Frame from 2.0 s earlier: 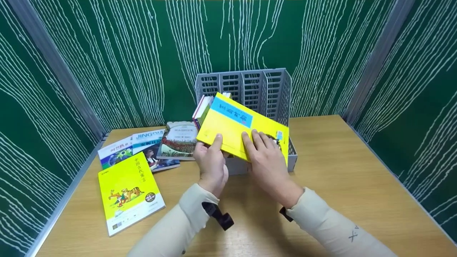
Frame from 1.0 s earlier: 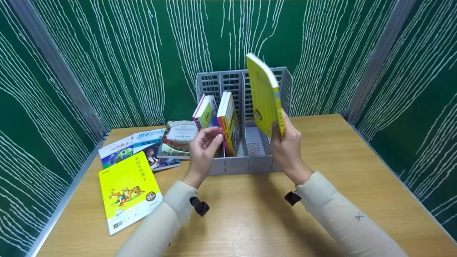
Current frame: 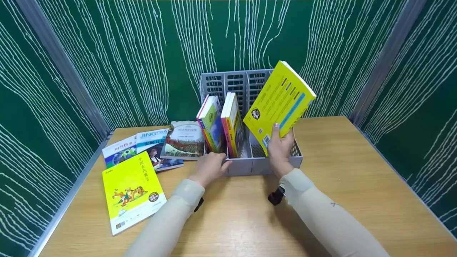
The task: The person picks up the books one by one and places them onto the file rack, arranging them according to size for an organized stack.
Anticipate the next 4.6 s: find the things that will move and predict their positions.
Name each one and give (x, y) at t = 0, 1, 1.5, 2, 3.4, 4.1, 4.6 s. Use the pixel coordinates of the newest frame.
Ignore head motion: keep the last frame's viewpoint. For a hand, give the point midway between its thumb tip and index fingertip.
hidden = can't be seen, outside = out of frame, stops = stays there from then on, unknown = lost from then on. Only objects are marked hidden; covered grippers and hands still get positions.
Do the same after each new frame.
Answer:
yellow book with blue title strip: (278, 107) (277, 111) (268, 112) (253, 120) stops
left hand: (237, 162) (238, 162) (238, 162) (238, 161) (203, 148) (155, 151) (138, 166)
right hand: (288, 118) (284, 120) (274, 124) (262, 134) (274, 144) (275, 158) (276, 161)

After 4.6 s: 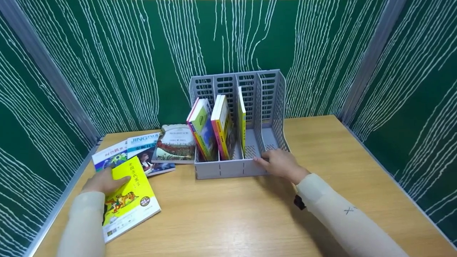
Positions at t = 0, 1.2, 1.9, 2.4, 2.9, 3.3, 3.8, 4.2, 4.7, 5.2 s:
yellow book with tiger illustration: (128, 198) (141, 198) (162, 192) (181, 182) (192, 168) (200, 158) (211, 148) (222, 143) (234, 141) (242, 143)
left hand: (129, 171) (128, 183) (155, 173) (173, 164) (180, 155) (185, 149) (194, 143) (205, 139) (216, 139) (223, 144)
right hand: (267, 161) (267, 161) (267, 161) (267, 162) (268, 155) (270, 137) (262, 139) (247, 153) (240, 164) (245, 156)

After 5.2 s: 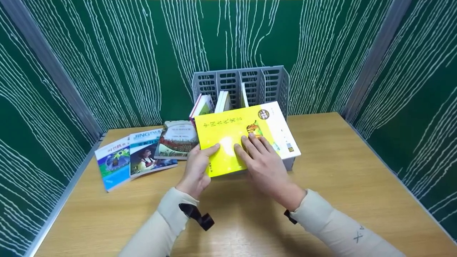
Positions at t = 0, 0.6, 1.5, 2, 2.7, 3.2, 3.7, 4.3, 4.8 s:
yellow book with tiger illustration: (246, 138) (247, 139) (258, 99) (260, 102) (254, 109) (251, 115) stops
left hand: (226, 140) (228, 133) (234, 152) (232, 157) (233, 159) (232, 159) (232, 159) (231, 159) (208, 145)
right hand: (248, 152) (254, 145) (275, 111) (271, 108) (261, 117) (256, 124) (253, 126) (262, 130) (266, 144)

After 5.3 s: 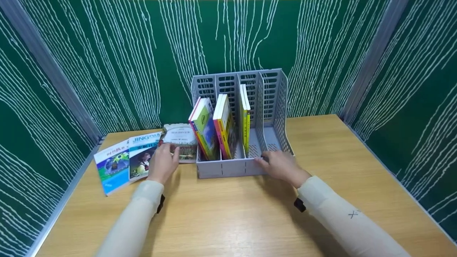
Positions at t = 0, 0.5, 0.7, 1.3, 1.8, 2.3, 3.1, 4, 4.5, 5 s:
white book with red landscape cover: (179, 142) (179, 142) (178, 142) (178, 142) (178, 145) (176, 148) (175, 158) (175, 144) (167, 137) (158, 128)
left hand: (186, 146) (177, 147) (175, 150) (176, 154) (174, 156) (173, 159) (169, 161) (172, 153) (165, 148) (158, 141)

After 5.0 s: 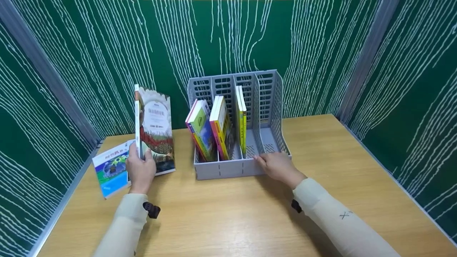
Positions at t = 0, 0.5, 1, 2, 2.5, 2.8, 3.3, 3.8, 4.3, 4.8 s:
white book with red landscape cover: (154, 130) (157, 117) (175, 115) (235, 125) (247, 129) (251, 122) (276, 110) (291, 108) (288, 111) (273, 116)
left hand: (155, 144) (156, 137) (170, 135) (218, 143) (233, 151) (237, 150) (229, 152) (226, 163) stops
right hand: (266, 157) (265, 156) (269, 142) (256, 126) (269, 126) (276, 125) (302, 116) (310, 117) (300, 121) (284, 118)

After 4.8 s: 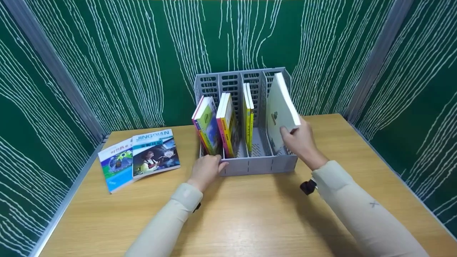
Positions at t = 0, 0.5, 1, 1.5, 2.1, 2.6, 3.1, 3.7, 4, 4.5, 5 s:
white book with red landscape cover: (281, 114) (275, 115) stops
left hand: (233, 163) (233, 162) (233, 162) (234, 163) (228, 155) (183, 150) (149, 161) stops
right hand: (292, 117) (285, 114) (282, 114) (278, 113) (284, 120) (286, 147) (279, 155) (273, 157) stops

